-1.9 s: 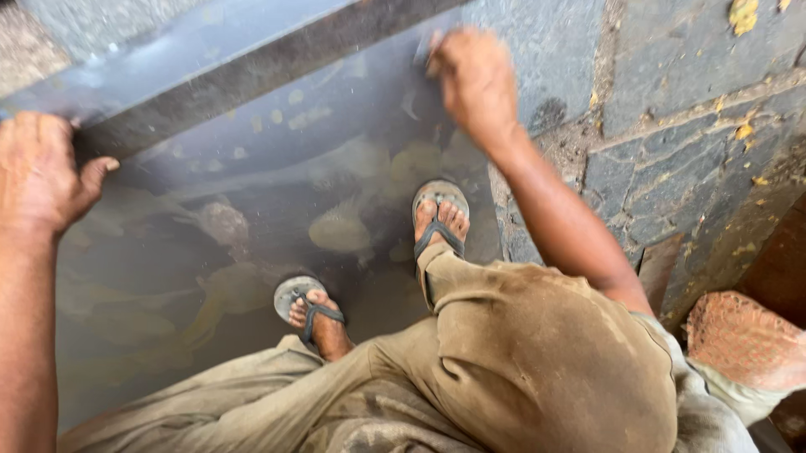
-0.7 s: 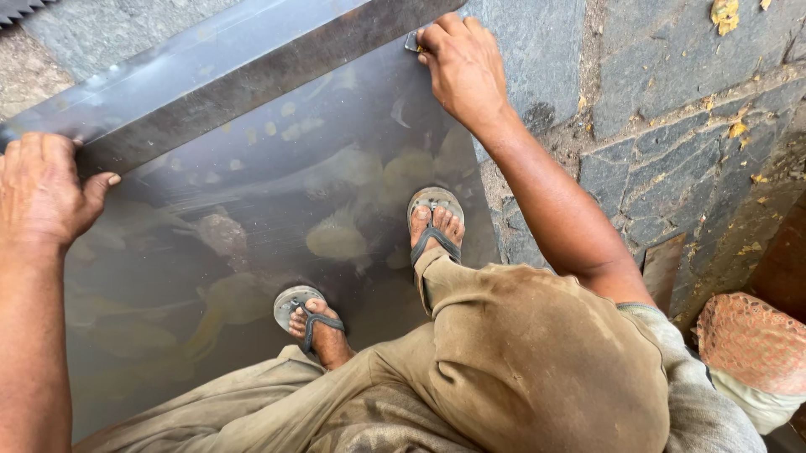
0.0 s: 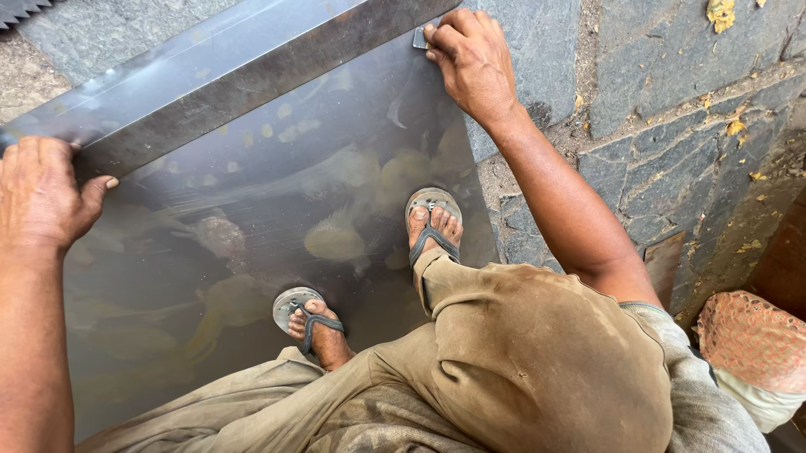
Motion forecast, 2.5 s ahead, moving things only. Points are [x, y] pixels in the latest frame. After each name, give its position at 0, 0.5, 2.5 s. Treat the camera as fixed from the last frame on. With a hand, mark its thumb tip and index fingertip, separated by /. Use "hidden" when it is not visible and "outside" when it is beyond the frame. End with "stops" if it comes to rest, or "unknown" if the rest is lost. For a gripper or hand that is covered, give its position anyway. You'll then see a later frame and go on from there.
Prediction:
large L-shaped steel square: [239, 91] [238, 93] [329, 166]
small metal scribing tool with yellow handle: [422, 39] [443, 97] [405, 233]
left hand: [108, 185]/[68, 167] [112, 181]/[70, 165] [212, 83]/[239, 50]
right hand: [431, 53]/[429, 38] [445, 100]/[444, 93] [388, 238]/[418, 227]

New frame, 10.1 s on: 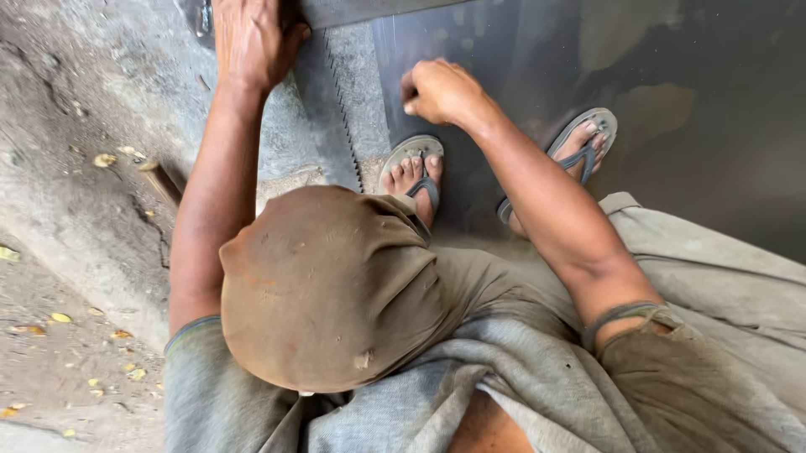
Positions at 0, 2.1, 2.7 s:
small metal scribing tool with yellow handle: [407, 88] [407, 24] [410, 28]
right hand: [410, 52]/[410, 43] [418, 38]/[419, 34] [415, 36]/[416, 21]

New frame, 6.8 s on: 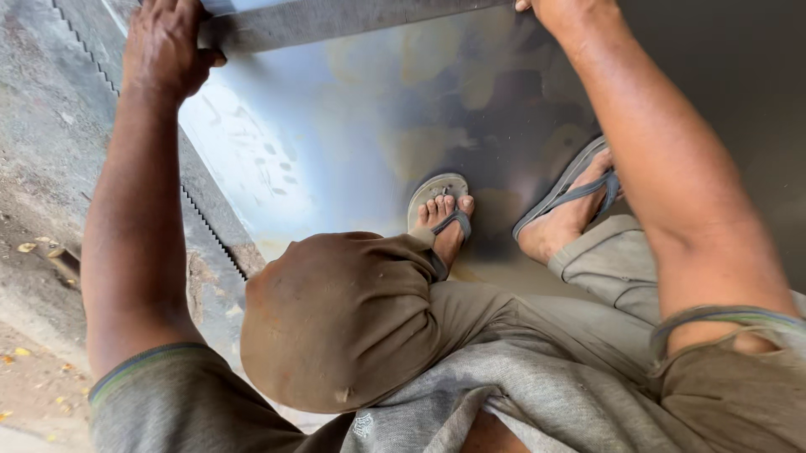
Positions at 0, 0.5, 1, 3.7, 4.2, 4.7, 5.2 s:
large L-shaped steel square: [371, 14] [383, 2] outside [356, 48] [300, 72] [294, 76] [294, 74]
small metal scribing tool with yellow handle: hidden hidden hidden [435, 12] [449, 63] [484, 72] [472, 143]
left hand: [224, 62]/[195, 16] [233, 44]/[214, 6] [347, 25]/[330, 16] [342, 59]/[331, 22] [387, 66]/[381, 31] [385, 72]/[372, 34] [385, 67]/[374, 30]

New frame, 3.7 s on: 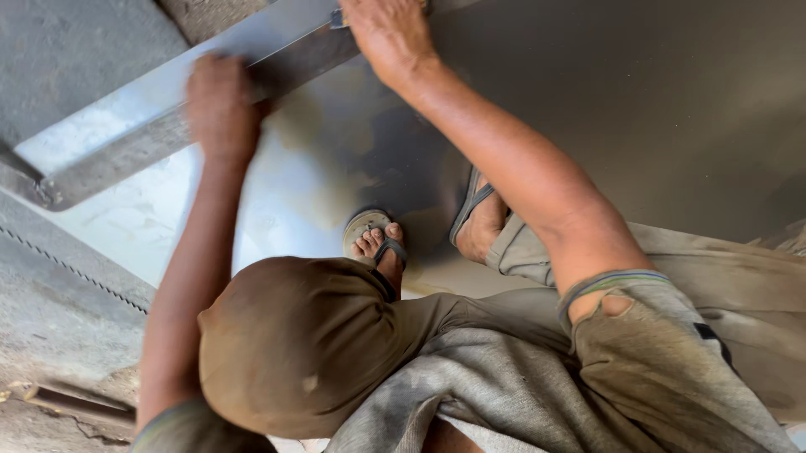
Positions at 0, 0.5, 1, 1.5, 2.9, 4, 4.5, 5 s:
large L-shaped steel square: [275, 76] [228, 116] [223, 122] [221, 120] [382, 37] [437, 109] [445, 122] [462, 49]
small metal scribing tool with yellow handle: [340, 18] [368, 65] [406, 62] [419, 132] outside [476, 86] [486, 94] [502, 10]
left hand: [265, 90]/[240, 59] [312, 82]/[293, 51] [312, 89]/[286, 57] [310, 85]/[286, 53] [288, 82]/[263, 69] [357, 152]/[337, 124] [366, 169]/[347, 142] [372, 101]/[366, 95]
right hand: [358, 9]/[355, 6] [375, 79]/[375, 37] [406, 74]/[410, 60] [426, 113]/[424, 106] outside [489, 102]/[488, 76] [497, 114]/[492, 83] [503, 37]/outside

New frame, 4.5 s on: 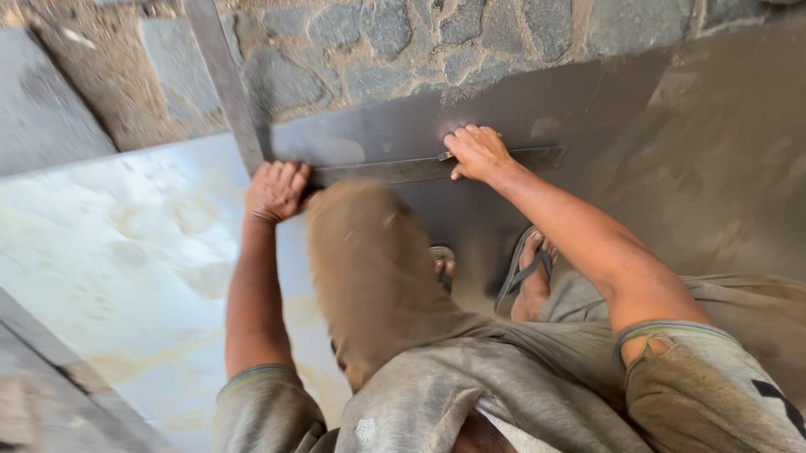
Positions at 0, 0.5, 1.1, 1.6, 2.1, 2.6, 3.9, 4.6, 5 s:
large L-shaped steel square: [403, 170] [431, 109] [433, 88] [434, 84] [434, 84] [413, 108] [403, 109] [405, 110] [420, 103]
small metal scribing tool with yellow handle: [447, 155] [477, 86] [491, 56] [493, 49] [494, 51] hidden [436, 179] hidden hidden
left hand: [318, 193]/[305, 164] [335, 134]/[329, 127] [342, 115]/[331, 101] [341, 112]/[338, 105] [342, 112]/[338, 102] [318, 129]/[323, 120] [325, 148]/[320, 128] stops
right hand: [453, 175]/[454, 147] [474, 108]/[483, 76] [487, 84]/[489, 55] [490, 80]/[492, 47] [492, 80]/[498, 49] [483, 102]/[488, 84] [437, 171]/[434, 166] [441, 167]/[440, 165] [634, 99]/[642, 91]

